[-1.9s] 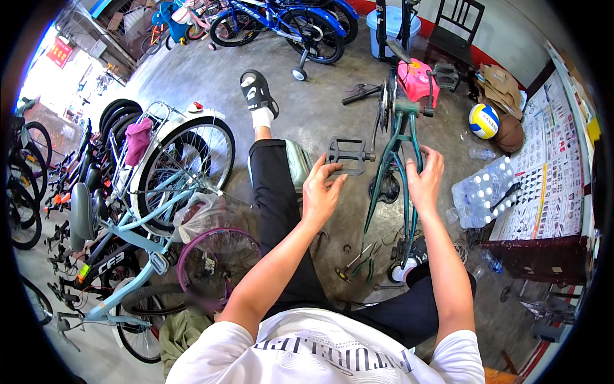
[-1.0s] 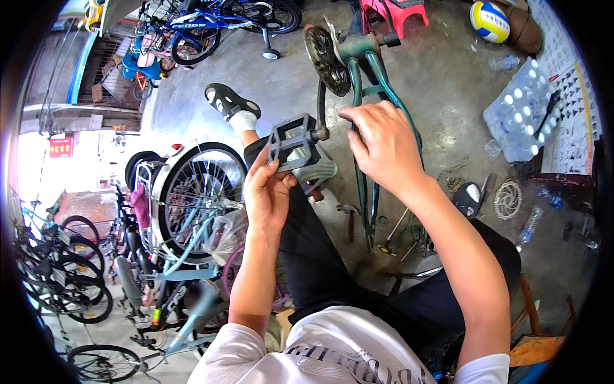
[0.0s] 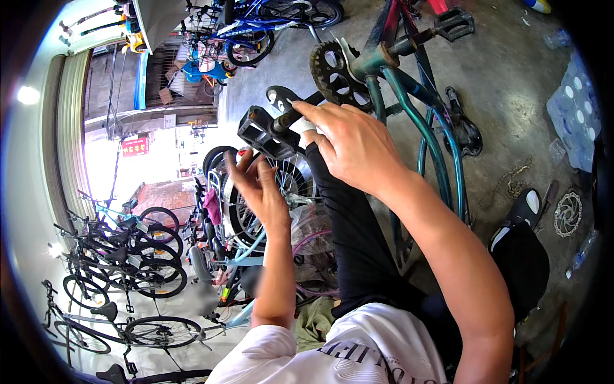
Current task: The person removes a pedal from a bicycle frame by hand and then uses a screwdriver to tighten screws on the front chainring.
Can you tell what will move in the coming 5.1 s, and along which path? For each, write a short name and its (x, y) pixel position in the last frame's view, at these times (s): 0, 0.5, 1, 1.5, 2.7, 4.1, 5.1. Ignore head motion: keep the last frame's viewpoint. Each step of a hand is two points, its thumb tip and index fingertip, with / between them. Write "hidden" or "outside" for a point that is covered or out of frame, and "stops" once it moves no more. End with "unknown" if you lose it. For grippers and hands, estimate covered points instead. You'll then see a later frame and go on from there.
black pedal with orange reflector: (266, 133) (274, 142) (303, 130) (328, 109) (365, 132) (369, 106) (369, 106)
black platform pedal: (454, 24) (450, 21) (409, 17) (360, 59) (333, 14) outside outside
left hand: (262, 163)/(229, 154) (336, 170)/(303, 145) (283, 169)/(301, 157) (272, 174)/(293, 163) (338, 235)/(346, 228) (392, 247)/(400, 239) (400, 240)/(402, 226)
right hand: (321, 134)/(306, 106) (327, 140)/(309, 109) (333, 150)/(311, 109) (340, 156)/(312, 104) (365, 190)/(355, 137) (461, 59)/outside (447, 80)/(457, 28)

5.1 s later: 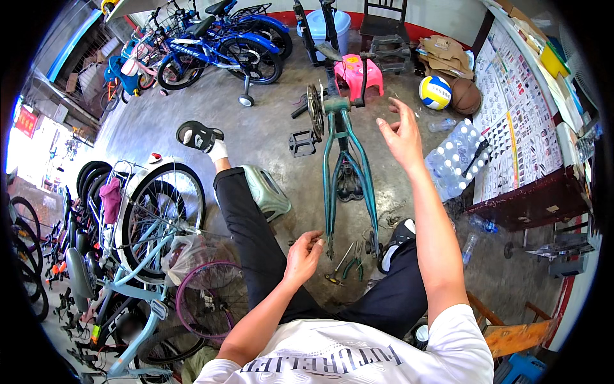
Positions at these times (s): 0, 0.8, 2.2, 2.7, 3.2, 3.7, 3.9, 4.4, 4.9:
black pedal with orange reflector: (302, 144) (302, 144) (302, 144) (302, 144) (302, 144) (302, 144) (302, 144) (301, 143) (284, 170)
black crankset with chainring: (315, 110) (315, 110) (315, 110) (315, 110) (315, 110) (315, 110) (315, 110) (317, 109) (287, 117)
black platform pedal: (390, 53) (390, 53) (390, 53) (390, 53) (390, 53) (390, 53) (390, 53) (390, 53) (363, 60)
steel open-ended wrench: hidden hidden (373, 299) (368, 284) (358, 255) (337, 198) (308, 215) (286, 156) (269, 168)
left hand: (320, 242)/(318, 233) (332, 174)/(317, 159) (316, 164)/(310, 160) (326, 169)/(321, 165) (259, 228)/(258, 221) (338, 235)/(328, 210) (310, 226)/(313, 223) (294, 148)/(299, 157) (280, 162)/(287, 172)
right hand: (380, 121)/(393, 99) (472, 168)/(478, 151) (377, 280)/(378, 279) (383, 298)/(385, 295) (491, 299)/(484, 298) (319, 217)/(321, 209) (319, 206)/(319, 190) (374, 137)/(374, 131) (365, 139)/(366, 129)

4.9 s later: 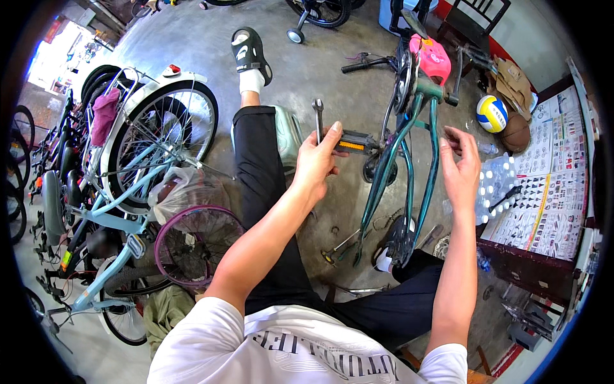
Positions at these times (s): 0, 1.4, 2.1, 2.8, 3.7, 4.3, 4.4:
black pedal with orange reflector: (353, 143) (374, 40) (381, 9) stops
steel open-ended wrench: (319, 125) (308, 37) (297, 65) (389, 60) (389, 40) stops
left hand: (337, 124)/(337, 137) (320, 40)/(329, 50) (318, 73)/(329, 72) (393, 74)/(388, 84) (397, 44)/(382, 55) (403, 47)/(387, 59) (407, 47)/(388, 59)
right hand: (444, 142)/(448, 132) (454, 126)/(462, 112) (441, 115)/(455, 102) (434, 116)/(455, 102) (438, 119)/(452, 103) (440, 115)/(451, 102) (442, 114)/(452, 102)

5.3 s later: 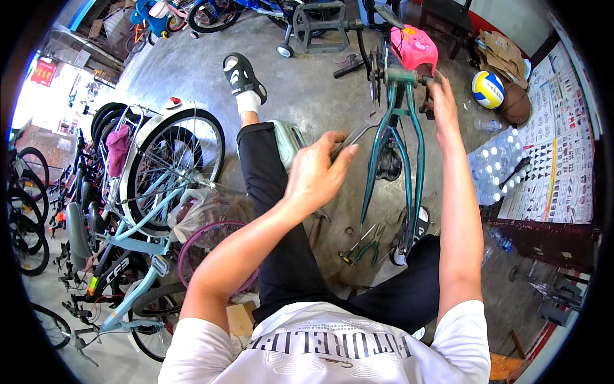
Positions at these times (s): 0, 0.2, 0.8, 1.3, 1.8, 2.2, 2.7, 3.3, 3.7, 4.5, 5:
black pedal with orange reflector: (320, 27) (322, 25) (344, 135) (355, 142) (355, 142) (355, 142) (355, 142) (355, 142) (355, 142) (355, 142) (344, 138)
black platform pedal: hidden hidden (458, 27) (493, 50) (495, 49) (501, 60) (472, 25) (464, 24) (468, 27) (462, 26) (466, 28)
steel open-ended wrench: (350, 138) (316, 106) (316, 120) hidden hidden hidden hidden (371, 111) (370, 113) (365, 120) (363, 128)
left hand: (350, 144)/(341, 136) (320, 119)/(313, 99) (316, 129)/(308, 115) (340, 106)/(333, 100) (353, 99)/(351, 98) (362, 53)/(360, 57) (369, 55)/(375, 65) (373, 65)/(379, 73) (373, 76)/(366, 79) (372, 85)/(373, 87) (378, 112)/(372, 120)
right hand: (431, 83)/(433, 73) (434, 74)/(428, 78) (425, 75)/(430, 67) (433, 78)/(432, 68) (434, 79)/(432, 69) (433, 80)/(431, 70) (435, 76)/(432, 68) (432, 51)/(429, 54) (433, 27)/(431, 37) (433, 23)/(425, 39) (431, 23)/(429, 31)

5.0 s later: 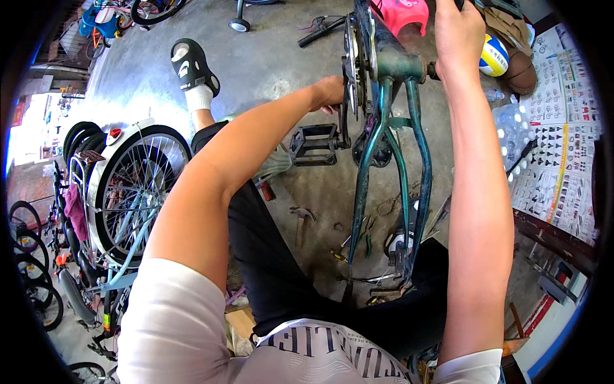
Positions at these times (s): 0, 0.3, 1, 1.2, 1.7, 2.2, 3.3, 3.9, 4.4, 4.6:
black pedal with orange reflector: (314, 145) (317, 143) (297, 160) (298, 148) (317, 135) (326, 139) (303, 178) (313, 134) stops
black crankset with chainring: (356, 65) (361, 77) (359, 62) (362, 60) (371, 67) (375, 67) (365, 61) (349, 65) (358, 65) (356, 67)
steel open-ended wrench: (340, 115) (337, 124) (327, 154) (330, 95) (347, 99) (355, 154) hidden (329, 92) (337, 114) hidden
left hand: (357, 93)/(350, 102) (356, 106)/(356, 118) (329, 158)/(326, 133) (326, 68)/(327, 60) (345, 67)/(348, 79) (348, 142)/(356, 152) (347, 136)/(339, 132) (332, 50)/(328, 72) (338, 89)/(342, 101) (339, 108)/(339, 117)
right hand: outside outside outside outside/(441, 3) outside/(456, 14) outside/(448, 8) outside outside outside/(439, 7) outside/(434, 5)

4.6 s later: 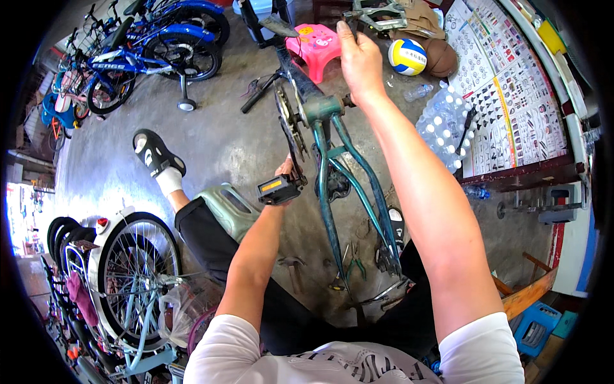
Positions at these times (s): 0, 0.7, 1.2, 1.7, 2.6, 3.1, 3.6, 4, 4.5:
black pedal with orange reflector: (277, 189) (283, 191) (286, 197) (280, 188) (277, 180) (281, 181) (265, 184) (279, 178) (284, 176)
black crankset with chainring: (291, 121) (293, 119) (299, 117) (294, 115) (295, 115) (299, 116) (294, 113) (301, 114) (307, 111)
steel open-ended wrench: hidden hidden hidden (304, 197) (280, 147) (305, 194) (285, 199) (285, 146) (310, 195)
left hand: (290, 159)/(293, 167) (302, 194)/(304, 188) (308, 205)/(308, 204) (308, 205)/(315, 218) (270, 121)/(267, 131) (297, 192)/(313, 200) (291, 200)/(279, 186) (276, 121)/(277, 132) (304, 206)/(317, 205)
right hand: (337, 24)/(336, 45) (340, 22)/(338, 45) (342, 33)/(341, 53) (344, 36)/(344, 49) (350, 35)/(347, 50) (355, 37)/(350, 53) (351, 34)/(348, 49) (362, 33)/(355, 49) (361, 34)/(354, 50)

